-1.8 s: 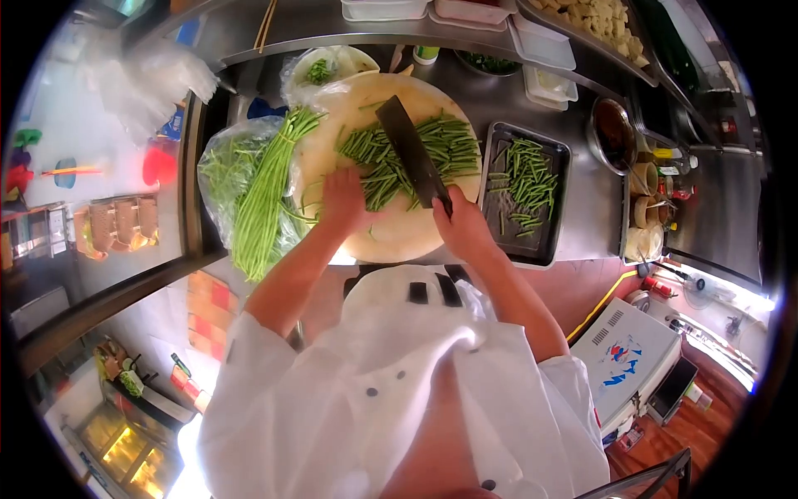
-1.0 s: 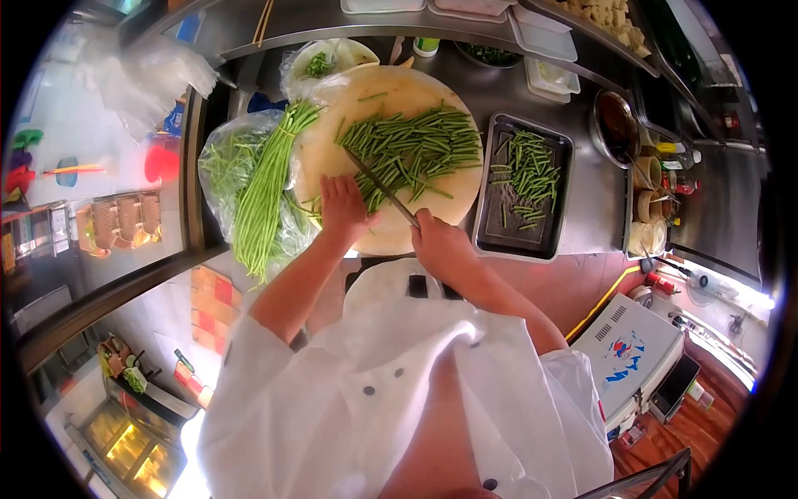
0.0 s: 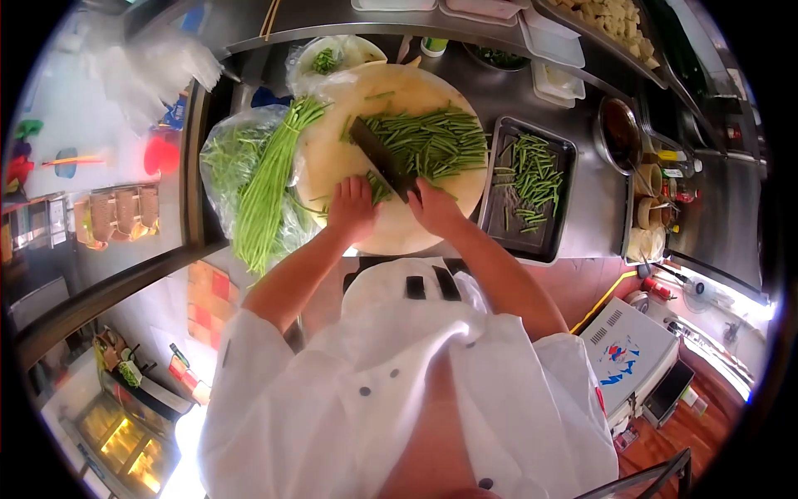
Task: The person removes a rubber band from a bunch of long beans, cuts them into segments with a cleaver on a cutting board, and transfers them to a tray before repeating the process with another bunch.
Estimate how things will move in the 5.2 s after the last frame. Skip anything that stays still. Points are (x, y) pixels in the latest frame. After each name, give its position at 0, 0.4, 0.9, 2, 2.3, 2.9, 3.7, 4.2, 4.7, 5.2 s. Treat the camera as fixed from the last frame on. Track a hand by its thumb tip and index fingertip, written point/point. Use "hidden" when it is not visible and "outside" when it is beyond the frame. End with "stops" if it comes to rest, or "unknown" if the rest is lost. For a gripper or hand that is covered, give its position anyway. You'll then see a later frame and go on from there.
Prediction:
cleaver: (385, 161) (389, 168) (372, 191) (392, 161) (388, 182) (355, 195) (382, 171) (350, 188) (370, 165) (336, 208)
long beans cut into segments: (409, 150) (406, 153) (405, 150) (400, 153) (398, 158) (381, 155) (396, 147) (391, 146) (379, 146) (379, 146)
left hand: (380, 205)/(363, 179) (368, 209)/(334, 163) (372, 210)/(342, 181) (379, 193)/(354, 164) (359, 214)/(344, 181) (353, 211)/(349, 202) (354, 209)/(345, 191) (341, 199)/(344, 192) (327, 207)/(325, 193) (324, 220)/(323, 212)
right hand: (410, 193)/(418, 188) (416, 213)/(426, 208) (404, 233)/(413, 227) (418, 204)/(428, 201) (417, 223)/(427, 221) (384, 232)/(393, 228) (409, 209)/(418, 203) (385, 226)/(390, 216) (399, 205)/(407, 200) (371, 238)/(379, 235)

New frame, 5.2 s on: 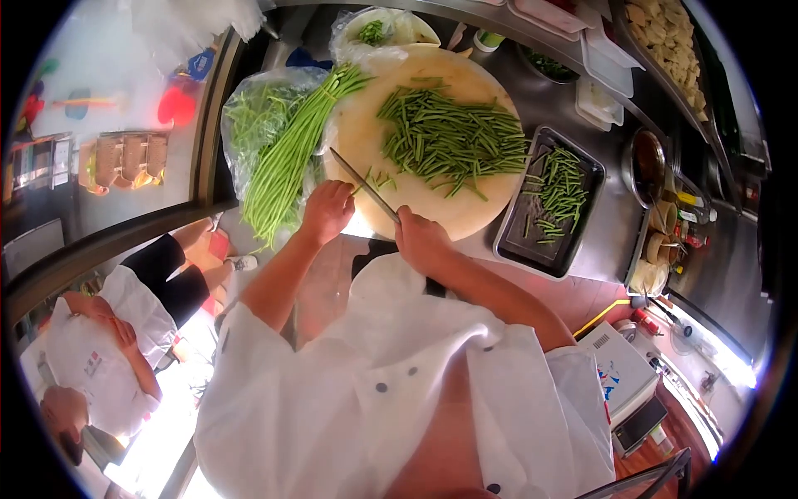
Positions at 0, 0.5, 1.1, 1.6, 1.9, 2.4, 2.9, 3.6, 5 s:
cleaver: (367, 187) (462, 166) (544, 230) (558, 221) (546, 214) (541, 214) (510, 182) (486, 171) (591, 263)
long beans cut into segments: (449, 137) (449, 137) (501, 130) (516, 142) (512, 142) (497, 143) (490, 144) (455, 141) (451, 136)
left hand: (349, 197)/(350, 189) (378, 162)/(372, 150) (535, 149)/(520, 103) (519, 174)/(521, 138) (513, 185)/(519, 152) (503, 173)/(511, 151) (507, 193)/(513, 156) (500, 180)/(505, 158) (519, 128)/(518, 109)
right hand: (398, 225)/(406, 222) (471, 214)/(473, 213) (534, 262)/(532, 268) (549, 250)/(547, 256) (542, 245)/(539, 250) (538, 245)/(534, 249) (504, 216)/(501, 221) (468, 210)/(469, 212) (585, 296)/(584, 292)

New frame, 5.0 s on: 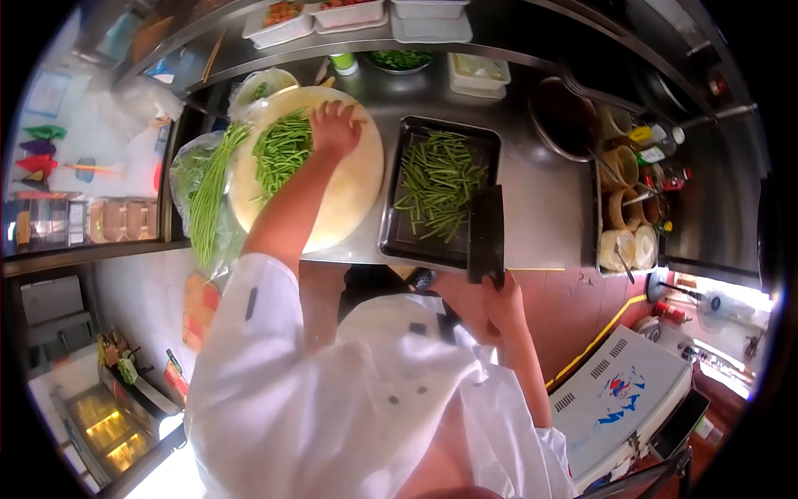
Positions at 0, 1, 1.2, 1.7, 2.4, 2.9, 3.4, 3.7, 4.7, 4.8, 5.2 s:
cleaver: (486, 236) (369, 147) (344, 144) (307, 158) (392, 162) (494, 194) (418, 191) (371, 176) (319, 193) (344, 198) (459, 218)
long beans cut into segments: (286, 150) (296, 164) (291, 161) (289, 165) (386, 170) (443, 184) stops
left hand: (358, 123)/(353, 108) (316, 158)/(305, 128) (314, 170)/(305, 134) (310, 158)/(303, 138) (404, 169)/(403, 145) (445, 193)/(450, 169) (310, 202)/(303, 167) (283, 216)/(256, 177) (317, 185)/(312, 168) (344, 189)/(340, 170) (450, 190)/(452, 171)
right hand: (487, 277)/(491, 275) (372, 180)/(379, 185) (348, 178)/(356, 180) (304, 195)/(310, 193) (386, 203)/(393, 203) (485, 226)/(492, 228) (421, 232)/(429, 237) (374, 212)/(382, 216) (313, 232)/(319, 231) (336, 238)/(342, 238) (445, 254)/(450, 259)

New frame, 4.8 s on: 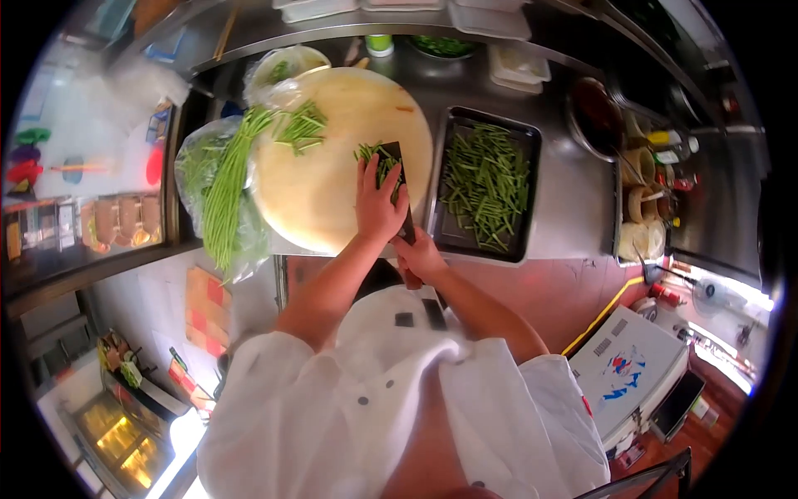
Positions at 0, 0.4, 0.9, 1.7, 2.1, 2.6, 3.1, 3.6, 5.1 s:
cleaver: (399, 195) (516, 216) (531, 239) (405, 154) (358, 133) (347, 169) (534, 222) (579, 236) (593, 233)
left hand: (403, 186)/(400, 166) (503, 188)/(506, 168) (369, 139)/(363, 114) (330, 160)/(329, 126) (333, 142)/(320, 110) (348, 149)/(336, 130) (497, 201)/(495, 173) (512, 195)/(515, 173) (500, 148)/(498, 146)
right hand: (393, 238)/(397, 236) (500, 251)/(503, 255) (517, 279)/(517, 279) (413, 195)/(420, 200) (366, 171)/(372, 171) (349, 207)/(354, 205) (522, 264)/(523, 266) (566, 271)/(563, 271) (574, 266)/(573, 266)

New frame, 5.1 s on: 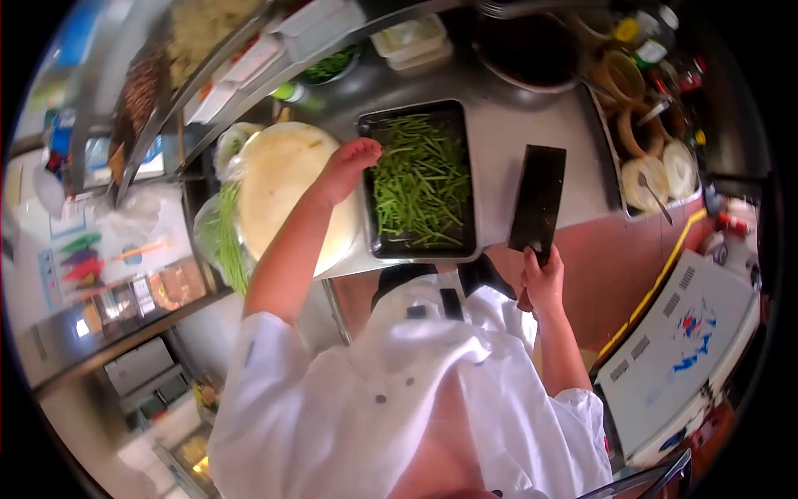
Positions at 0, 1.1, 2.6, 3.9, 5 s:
cleaver: (537, 202) (319, 219) (300, 173) stops
bunch of whole long beans: (231, 240) (231, 240) (138, 351) (222, 346) (190, 352)
left hand: (375, 152)/(379, 149) (211, 193)/(213, 193) (131, 355)/(123, 337) (236, 349)/(224, 333) (184, 356)/(181, 343)
right hand: (528, 249)/(530, 249) (311, 265)/(323, 268) (200, 304)/(191, 293) (214, 360)/(212, 360) (173, 344)/(174, 338)

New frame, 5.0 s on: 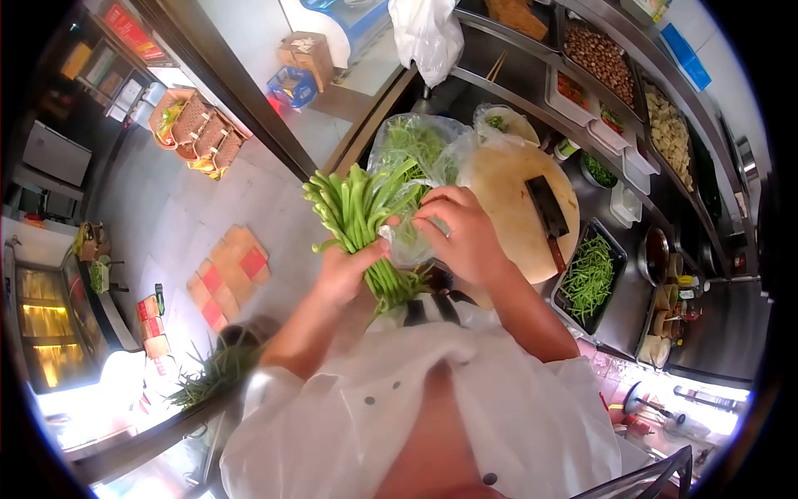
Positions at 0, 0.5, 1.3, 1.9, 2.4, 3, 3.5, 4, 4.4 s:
bunch of whole long beans: (368, 243) (346, 235) (329, 264) (330, 265) (331, 258) (331, 275) (345, 246) (337, 208) (472, 229)
rubber band: (407, 220) (486, 225) outside hidden hidden hidden hidden hidden hidden
left hand: (384, 244)/(388, 220) (363, 242)/(363, 223) (343, 263)/(329, 245) (341, 253)/(328, 243) (348, 242)/(338, 229) (350, 264)/(335, 251) (359, 247)/(345, 234) (363, 209)/(353, 183) (504, 251)/(497, 229)
right hand: (425, 217)/(424, 209) (483, 214)/(485, 223) outside outside outside outside (429, 166)/(422, 159) (522, 273)/(524, 285) (528, 278)/(528, 214)

